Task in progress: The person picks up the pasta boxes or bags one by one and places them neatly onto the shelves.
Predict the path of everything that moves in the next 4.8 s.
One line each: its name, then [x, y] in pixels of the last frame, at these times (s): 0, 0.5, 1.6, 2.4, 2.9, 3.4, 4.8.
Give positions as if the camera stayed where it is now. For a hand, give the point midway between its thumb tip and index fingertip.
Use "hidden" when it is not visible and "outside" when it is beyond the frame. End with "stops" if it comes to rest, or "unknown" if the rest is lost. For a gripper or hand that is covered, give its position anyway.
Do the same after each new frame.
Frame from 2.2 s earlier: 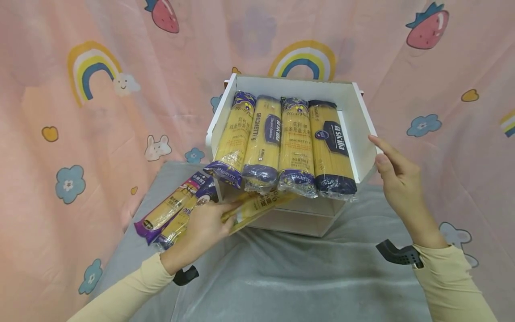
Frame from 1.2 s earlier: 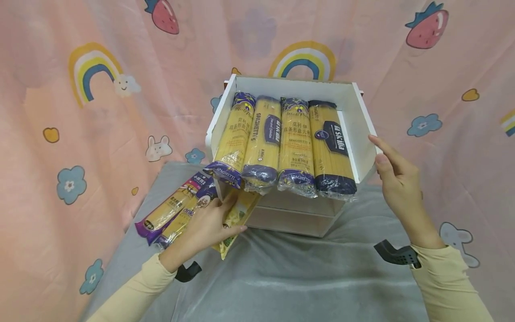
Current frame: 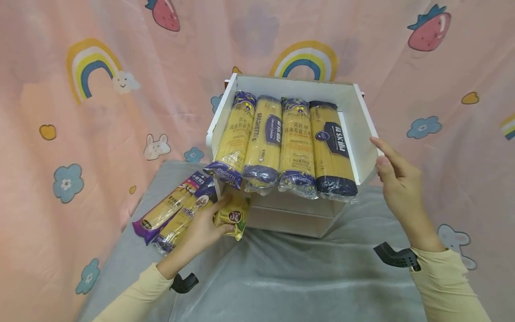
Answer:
blue and yellow Ankara spaghetti bag: [185, 215] [185, 215] [191, 218] [192, 218] [191, 219] [191, 219] [182, 181]
left hand: [241, 211] [242, 203] [203, 206] [202, 213] [201, 216] [200, 217] [189, 176]

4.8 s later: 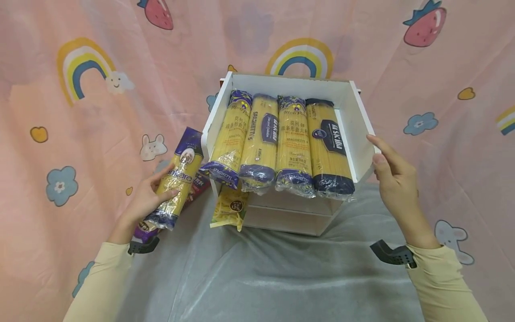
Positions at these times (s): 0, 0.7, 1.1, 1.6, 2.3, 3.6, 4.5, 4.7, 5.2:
blue and yellow Ankara spaghetti bag: [178, 182] [172, 144] [169, 125] [180, 110] [220, 129] [272, 198] [271, 232] [270, 236] [268, 237]
left hand: [185, 177] [174, 144] [171, 127] [179, 114] [215, 132] [263, 204] [265, 233] [265, 237] [269, 235]

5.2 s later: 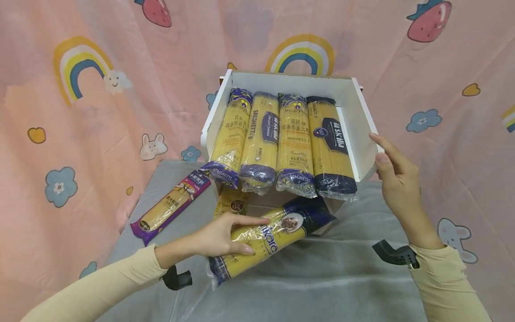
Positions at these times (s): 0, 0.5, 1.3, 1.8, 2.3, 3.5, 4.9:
blue and yellow Ankara spaghetti bag: [270, 237] [266, 236] [261, 226] [261, 221] [261, 212] [266, 204] [263, 205]
left hand: [270, 236] [268, 235] [268, 246] [273, 242] [269, 229] [270, 205] [199, 195]

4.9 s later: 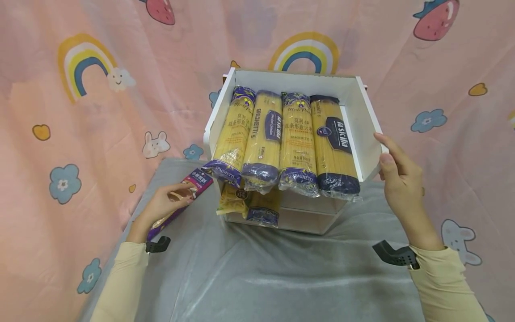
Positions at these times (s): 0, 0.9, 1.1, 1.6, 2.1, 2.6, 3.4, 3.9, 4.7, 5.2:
purple and pink spaghetti bag: [177, 202] [177, 201] [177, 200] [178, 201] [177, 201] [176, 189] [169, 152] [167, 124] [196, 106] [223, 114]
left hand: [201, 194] [188, 197] [188, 197] [188, 196] [186, 195] [184, 183] [174, 144] [171, 116] [195, 103] [220, 116]

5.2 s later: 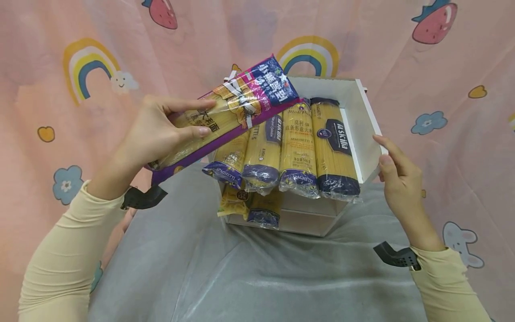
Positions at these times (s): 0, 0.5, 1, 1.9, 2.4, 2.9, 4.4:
purple and pink spaghetti bag: [224, 116] [248, 131] [267, 152] [279, 189] [280, 209] [280, 225] [277, 236]
left hand: [221, 117] [244, 134] [261, 155] [277, 195] [279, 212] [281, 228] [285, 228]

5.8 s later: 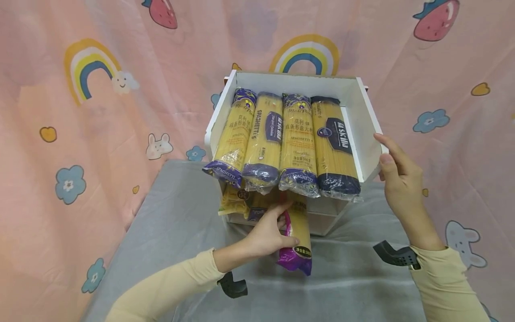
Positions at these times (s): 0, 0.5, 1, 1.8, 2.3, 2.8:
purple and pink spaghetti bag: [295, 220] [294, 216] [297, 216] [296, 215] [298, 209] [299, 207]
left hand: [302, 219] [301, 219] [302, 223] [302, 238] [305, 228] [307, 222]

